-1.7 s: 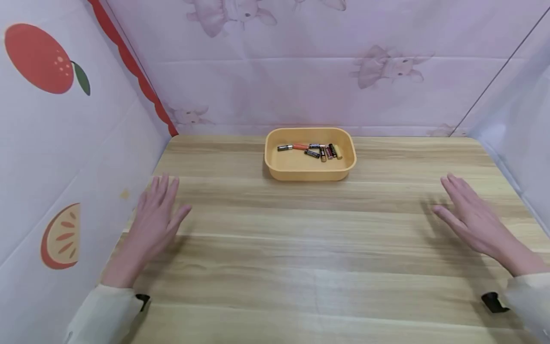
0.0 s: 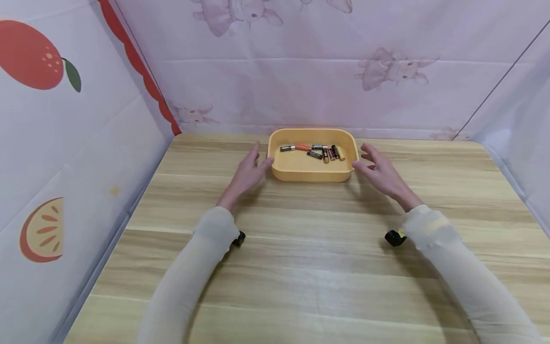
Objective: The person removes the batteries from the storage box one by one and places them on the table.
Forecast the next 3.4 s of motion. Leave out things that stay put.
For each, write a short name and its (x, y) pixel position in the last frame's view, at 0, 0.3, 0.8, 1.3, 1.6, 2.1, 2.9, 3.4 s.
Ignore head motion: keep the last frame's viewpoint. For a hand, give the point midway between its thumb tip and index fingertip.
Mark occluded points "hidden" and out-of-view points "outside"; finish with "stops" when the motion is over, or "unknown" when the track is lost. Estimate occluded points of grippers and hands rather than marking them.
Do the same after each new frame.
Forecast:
yellow plastic storage box: (313, 155) (312, 155) (313, 156) (313, 161) (313, 166) (312, 179) (306, 199) (299, 212)
left hand: (262, 148) (266, 151) (272, 153) (271, 159) (271, 166) (268, 179) (259, 202) (251, 216)
right hand: (354, 153) (348, 155) (347, 159) (347, 166) (348, 173) (349, 187) (346, 211) (342, 226)

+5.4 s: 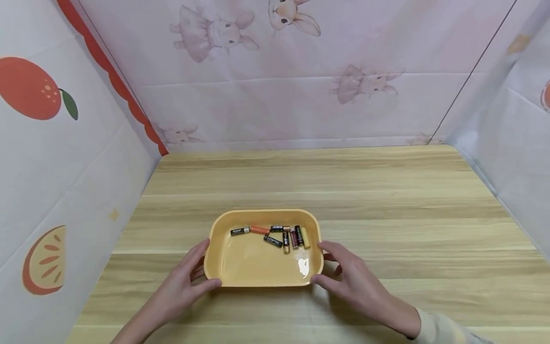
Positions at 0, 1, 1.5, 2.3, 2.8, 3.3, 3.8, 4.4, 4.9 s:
black battery: (273, 241) (273, 241) (273, 241) (269, 238) (268, 238) (270, 221) (302, 194) (336, 187) (337, 208)
right hand: (308, 260) (285, 219) (267, 228) (269, 242) (269, 241) (267, 225) (298, 195) (331, 189) (332, 209)

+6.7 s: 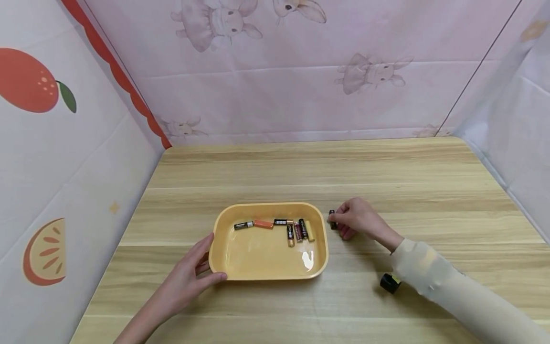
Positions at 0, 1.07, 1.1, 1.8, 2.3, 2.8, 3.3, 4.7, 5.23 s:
black and copper battery: (290, 235) (290, 235) (290, 235) (290, 236) (279, 238) (275, 239) (277, 232) (356, 160) (360, 172)
right hand: (327, 222) (307, 206) (305, 208) (284, 234) (278, 239) (272, 245) (273, 235) (345, 165) (348, 175)

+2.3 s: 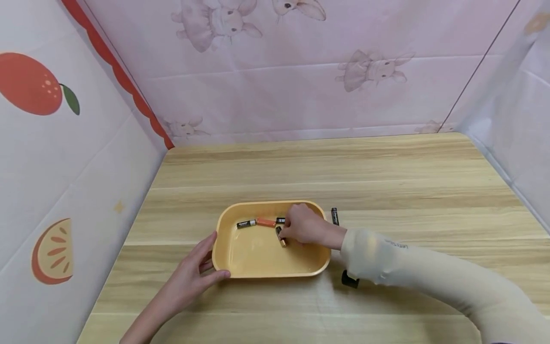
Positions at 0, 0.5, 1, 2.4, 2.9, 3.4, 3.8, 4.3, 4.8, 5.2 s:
black and copper battery: (281, 236) (278, 238) (280, 230) (355, 158) (360, 170) (350, 198) (347, 210) (344, 216) stops
right hand: (281, 238) (274, 243) (275, 233) (346, 162) (350, 173) (344, 200) (340, 213) stops

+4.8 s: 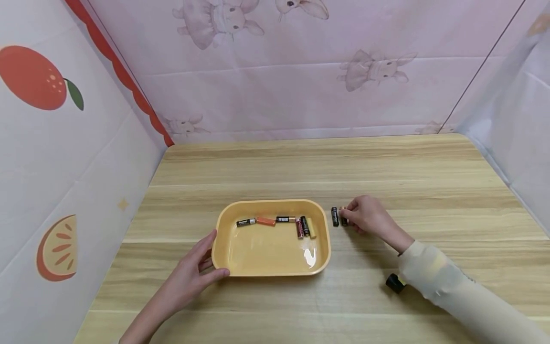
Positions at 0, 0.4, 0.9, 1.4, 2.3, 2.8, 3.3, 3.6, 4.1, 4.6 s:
orange battery: (266, 221) (266, 221) (266, 221) (266, 221) (266, 221) (260, 222) (261, 235) (260, 220) (297, 175) (345, 169)
right hand: (338, 216) (338, 214) (337, 199) (304, 187) (261, 224) (261, 224) (260, 233) (267, 227) (298, 186) (341, 181)

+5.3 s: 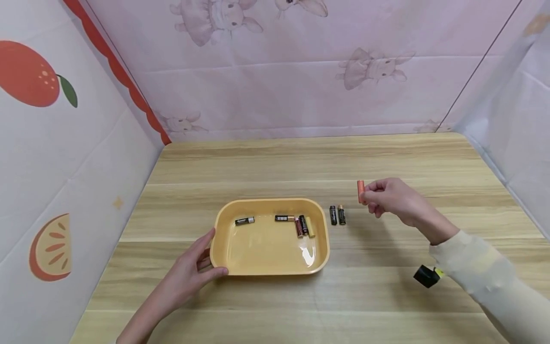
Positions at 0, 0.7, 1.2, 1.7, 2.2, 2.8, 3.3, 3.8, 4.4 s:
orange battery: (361, 191) (357, 209) (354, 214) stops
right hand: (356, 199) (352, 216) (349, 221) (348, 222) (350, 219) (351, 219) (354, 220) (355, 217) (325, 181)

